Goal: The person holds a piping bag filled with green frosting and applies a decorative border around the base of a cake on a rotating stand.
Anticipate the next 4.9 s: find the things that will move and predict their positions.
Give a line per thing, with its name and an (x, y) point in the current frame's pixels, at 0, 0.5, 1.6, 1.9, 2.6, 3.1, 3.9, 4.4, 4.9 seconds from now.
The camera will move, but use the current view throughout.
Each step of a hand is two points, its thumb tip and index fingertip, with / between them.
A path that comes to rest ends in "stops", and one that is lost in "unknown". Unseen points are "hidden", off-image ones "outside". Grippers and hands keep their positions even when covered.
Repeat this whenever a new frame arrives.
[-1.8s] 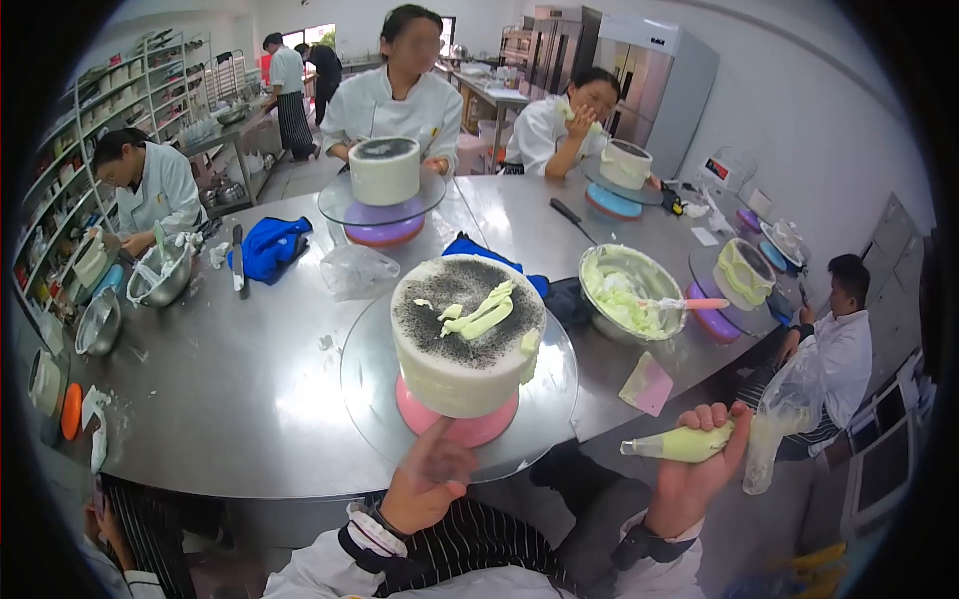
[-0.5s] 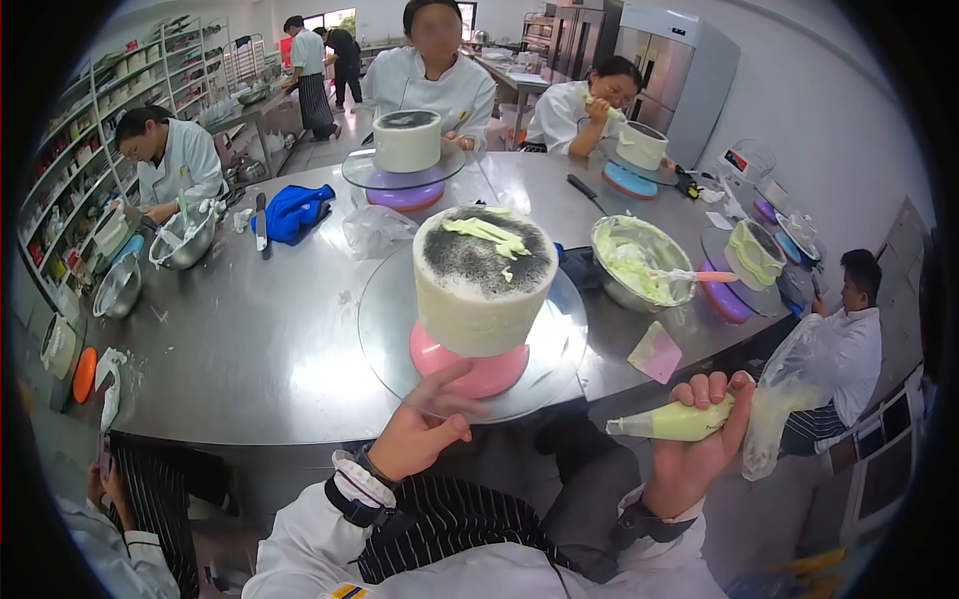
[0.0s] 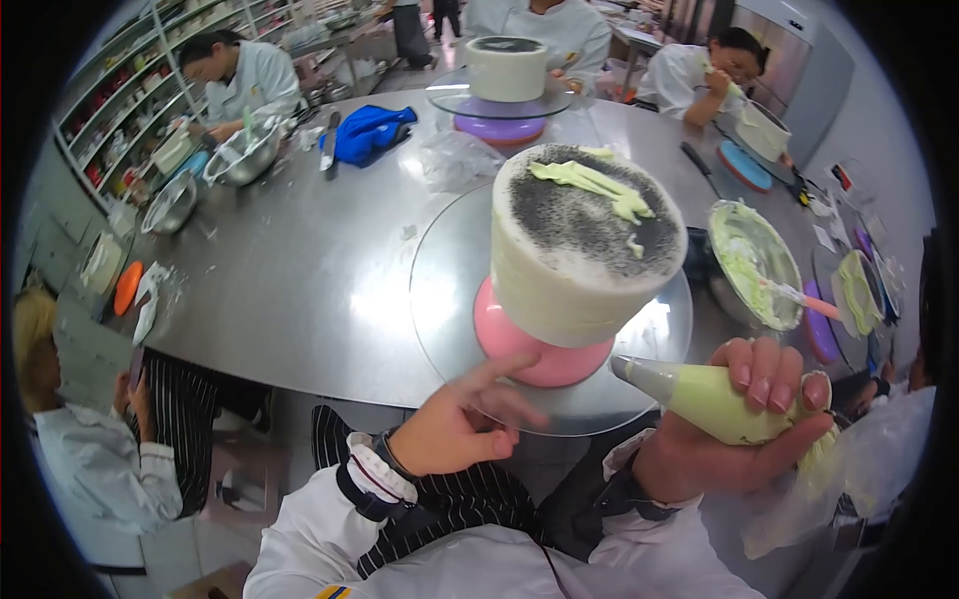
piping bag of green frosting: (722, 401) (727, 381) (713, 362) (712, 360) (736, 376) (743, 368) (762, 381) (757, 383) (728, 368)
glass turntable with pink base: (545, 329) (588, 333) (565, 332) (555, 334) (543, 340) (561, 341) stops
white cake with dark speckled top: (581, 244) (578, 243) (563, 244) (572, 245) (574, 247) (569, 248) (553, 243) (561, 245) (562, 245)
left hand: (518, 447)/(530, 361) (544, 445)/(549, 375) (561, 434)/(574, 350) (557, 419)/(566, 346) (534, 385)/(550, 344) (528, 377)/(549, 362) (483, 333)/(512, 323) (532, 378)/(542, 347) (526, 371)/(531, 329)
right hand: (827, 426)/(808, 400) (803, 406)/(794, 377) (802, 377)/(781, 365) (796, 380)/(779, 366) (810, 389)/(797, 383) (815, 384)/(801, 377) (830, 398)/(815, 388) (831, 396)/(814, 386) (811, 378)/(787, 376)

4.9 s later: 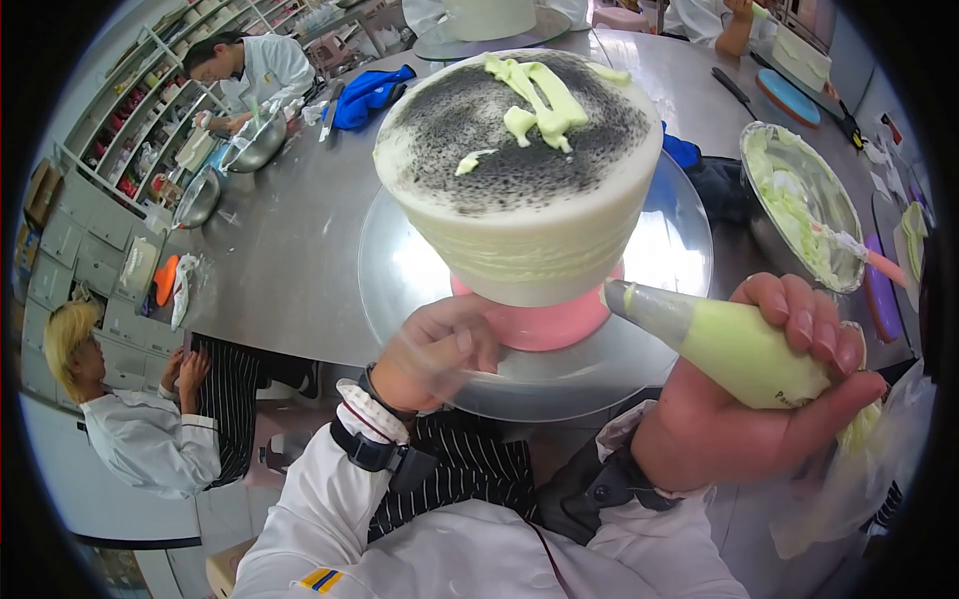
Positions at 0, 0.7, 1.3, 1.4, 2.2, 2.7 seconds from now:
piping bag of green frosting: (742, 350) (733, 350) (732, 322) (733, 321) (726, 318) (721, 316)
left hand: (472, 334)/(497, 282) (469, 351)/(501, 295) (479, 355)/(523, 305) (482, 356)/(524, 309) (480, 363)/(523, 318) (476, 353)/(520, 310)
right hand: (875, 389)/(837, 377) (869, 390)/(831, 375) (875, 377)/(836, 349) (875, 374)/(835, 351) unknown

